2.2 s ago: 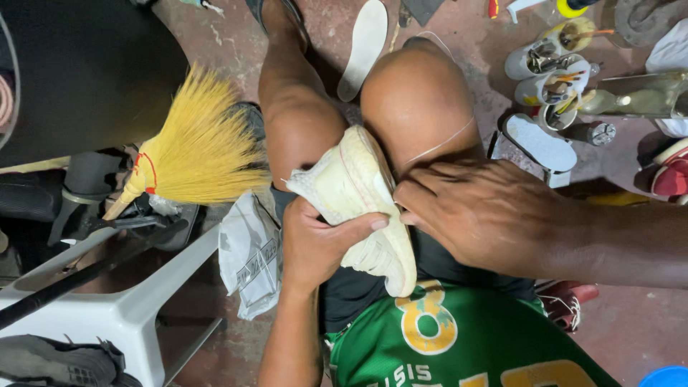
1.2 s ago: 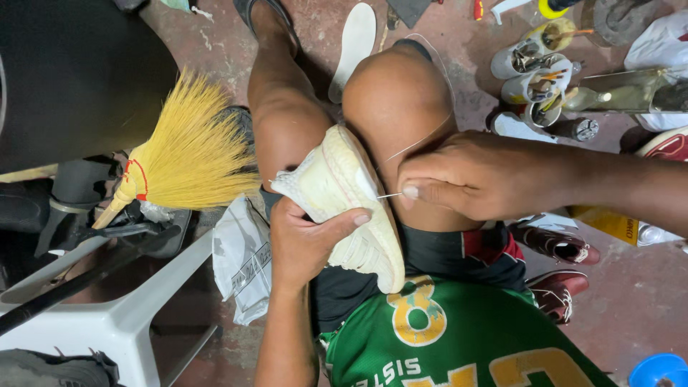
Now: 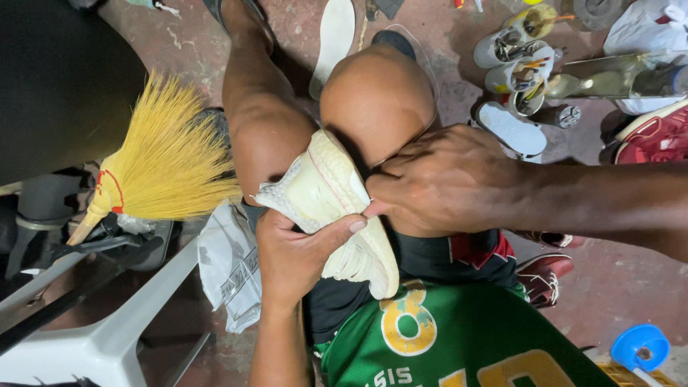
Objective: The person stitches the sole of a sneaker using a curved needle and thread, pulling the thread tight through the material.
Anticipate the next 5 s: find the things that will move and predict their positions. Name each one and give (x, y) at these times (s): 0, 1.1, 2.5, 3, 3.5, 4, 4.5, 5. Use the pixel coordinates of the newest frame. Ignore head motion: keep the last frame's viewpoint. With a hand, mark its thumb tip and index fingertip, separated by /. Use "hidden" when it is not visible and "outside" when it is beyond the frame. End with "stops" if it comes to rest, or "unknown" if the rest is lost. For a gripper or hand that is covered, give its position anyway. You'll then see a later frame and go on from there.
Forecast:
white sneaker: (333, 207) (337, 211) (384, 211) (376, 206) stops
stitching awl needle: hidden (418, 169) hidden hidden (368, 198) (427, 212) (426, 208) (426, 206)
white thread: (428, 127) (390, 180) (414, 143) (414, 130) (426, 135) (433, 130) (418, 155) (402, 167)
left hand: (362, 220)/(350, 192) (343, 222)/(316, 189) (353, 236)/(344, 229) (314, 246)/(329, 243) (334, 248)/(327, 228) (393, 243)/(389, 196) (417, 246)/(371, 178) (414, 242)/(350, 176)
right hand: (377, 212)/(404, 191) (426, 177)/(448, 158) (396, 242)/(407, 232) (388, 209)/(393, 201) (379, 217)/(381, 205) (425, 252)/(419, 251) (477, 64)/(489, 45) (456, 197)/(439, 163)

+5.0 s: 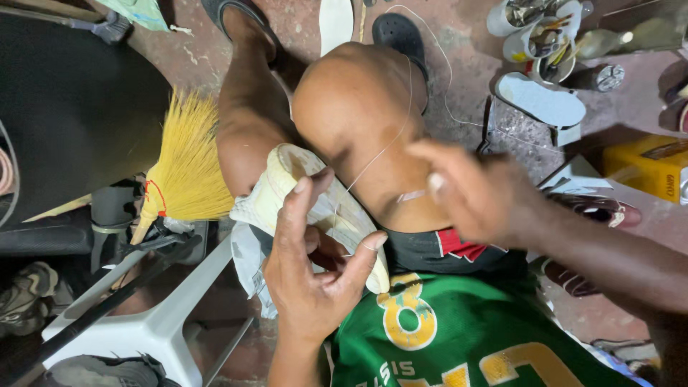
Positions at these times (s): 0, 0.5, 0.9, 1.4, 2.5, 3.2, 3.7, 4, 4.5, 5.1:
white sneaker: (306, 204) (306, 204) (296, 221) (268, 234) (306, 225) (311, 227) (314, 222) (318, 220) (326, 230) (296, 255)
stitching awl needle: (414, 195) (411, 183) (378, 196) (376, 190) hidden (392, 202) (378, 148) (401, 139) (365, 158) (531, 142)
white thread: (371, 161) (367, 192) (349, 194) (263, 243) (346, 195) (352, 190) (356, 197) (363, 174) (387, 117) (369, 160)
left hand: (380, 235)/(299, 179) (256, 243)/(255, 235) (289, 228)/(286, 243) (257, 243)/(244, 281) (298, 238)/(304, 229) (289, 241)/(300, 228) (294, 243)/(287, 235) (301, 239)/(310, 223) (298, 246)/(310, 240) (277, 246)/(273, 183)
right hand: (444, 183)/(425, 150) (405, 202)/(379, 148) (338, 232)/(335, 162) (337, 227)/(332, 163) (368, 245)/(343, 146) (407, 225)/(377, 158) (374, 204)/(375, 193) (390, 139)/(388, 163) (341, 172)/(363, 187) (553, 86)/(528, 99)

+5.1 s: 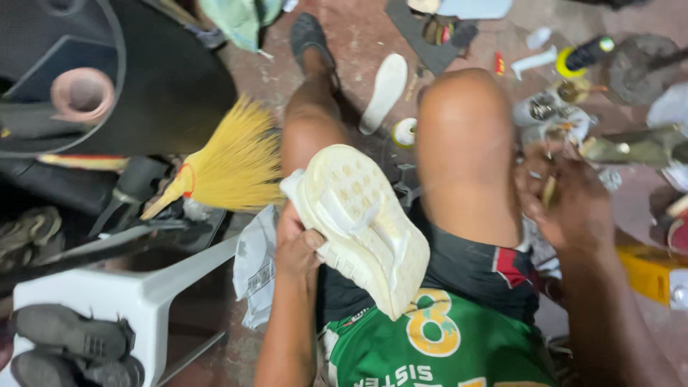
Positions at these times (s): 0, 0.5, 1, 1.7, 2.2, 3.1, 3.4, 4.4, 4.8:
white sneaker: (360, 226) (349, 236) (355, 225) (358, 222) (362, 223) (364, 203) stops
stitching awl needle: (549, 188) (455, 205) (331, 226) (342, 224) (349, 221) (388, 204) (397, 193) (398, 189) (412, 189)
white thread: (428, 167) (410, 192) (432, 156) (432, 156) (432, 156) (432, 156) (432, 156) (432, 156) (364, 178)
left hand: (325, 231)/(325, 183) (286, 230)/(324, 166) (306, 232)/(339, 175) (318, 231)/(344, 178) (324, 227)/(347, 181) (361, 217)/(364, 186) (377, 212)/(377, 193) stops
right hand: (570, 147)/(549, 154) (514, 197)/(501, 174) (366, 237)/(336, 221) (375, 237)/(349, 219) (382, 231)/(354, 212) (415, 213)/(393, 198) (418, 196)/(402, 187) (412, 189)/(409, 185) (401, 193)/(403, 186)

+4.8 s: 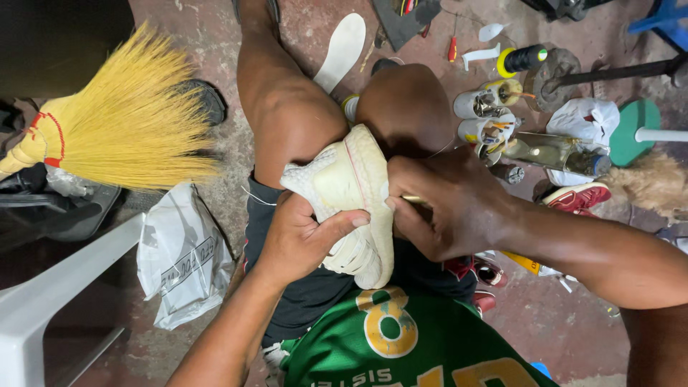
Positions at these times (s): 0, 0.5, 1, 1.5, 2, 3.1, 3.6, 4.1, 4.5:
white sneaker: (349, 202) (364, 199) (374, 199) (376, 201) (376, 207) (371, 205) (366, 203) (359, 203) (353, 209)
stitching awl needle: (411, 200) (441, 182) (442, 180) (449, 185) (452, 196) hidden (418, 178) (457, 163) (470, 164)
white thread: (384, 194) (276, 211) (310, 217) (357, 225) (497, 139) (491, 138) (458, 163) (448, 164) (480, 173)
left hand: (364, 219)/(365, 196) (231, 214)/(247, 221) (345, 218)/(344, 201) (236, 235)/(255, 246) (327, 203)/(325, 224) (334, 212)/(347, 199) (336, 214)/(333, 224) (330, 208)/(333, 217) (280, 219)/(274, 216)
right hand: (396, 202)/(401, 195) (420, 191)/(414, 179) (425, 189)/(422, 181) (424, 193)/(425, 186) (431, 205)/(424, 194) (426, 212)/(426, 185) (404, 199)/(437, 172) (425, 175)/(470, 161) (441, 176)/(486, 168)

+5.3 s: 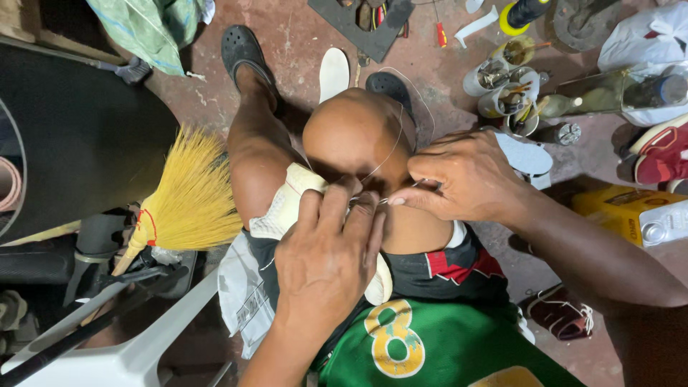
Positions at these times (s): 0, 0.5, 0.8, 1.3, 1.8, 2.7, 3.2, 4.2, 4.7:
white sneaker: (301, 210) (291, 216) (291, 216) (291, 216) (291, 216) (291, 216) (291, 216) (298, 228) (305, 233)
stitching awl needle: (419, 185) (377, 192) (373, 194) (367, 199) (360, 203) (365, 219) (368, 227) (372, 197) (374, 206)
white thread: (382, 172) (378, 167) (371, 178) (374, 154) (363, 158) (380, 167) (377, 157) (267, 250) (341, 202)
left hand: (376, 213)/(369, 192) (364, 207)/(353, 197) (353, 196)/(343, 185) (340, 195)/(343, 181) (284, 225)/(280, 195) (372, 240)/(315, 168) (350, 236)/(326, 202) (246, 261)/(236, 294) (299, 252)/(290, 235)
right hand: (393, 205)/(439, 182) (390, 189)/(436, 172) (387, 188)/(432, 173) (390, 197)/(397, 195) (366, 226)/(362, 224) (528, 63)/(528, 54) (380, 218)/(360, 198) (334, 235)/(330, 181) (342, 241)/(334, 166)

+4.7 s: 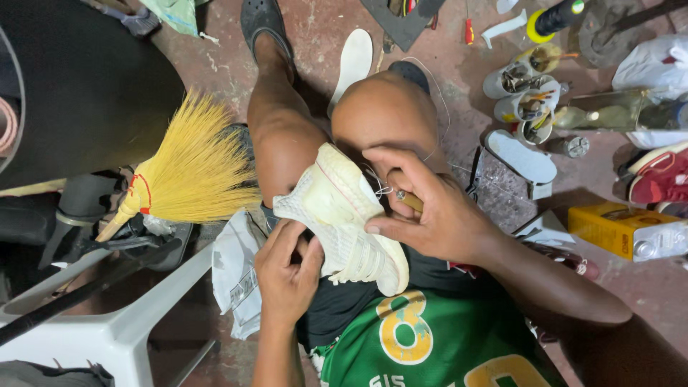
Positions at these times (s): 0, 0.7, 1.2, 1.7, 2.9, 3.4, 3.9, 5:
white sneaker: (344, 220) (343, 223) (352, 217) (351, 229) (342, 254) (329, 251) (337, 231) (327, 217)
stitching awl needle: (406, 199) (402, 191) (466, 132) (413, 158) (447, 245) (336, 250) (359, 229) (400, 198)
white thread: (382, 191) (367, 207) (400, 185) (375, 205) (462, 145) stops
left hand: (316, 238)/(309, 220) (312, 237)/(313, 243) (314, 231)/(320, 204) (319, 243)/(317, 254) (297, 237)/(327, 179) (309, 242)/(333, 183) (336, 229)/(343, 187) (367, 223)/(363, 193)
right hand: (369, 232)/(369, 153) (383, 222)/(371, 178) (452, 155)/(447, 173) (391, 171)/(398, 186) (413, 240)/(384, 221) (375, 255)/(340, 244) (401, 247)/(367, 224) (427, 206)/(400, 194)

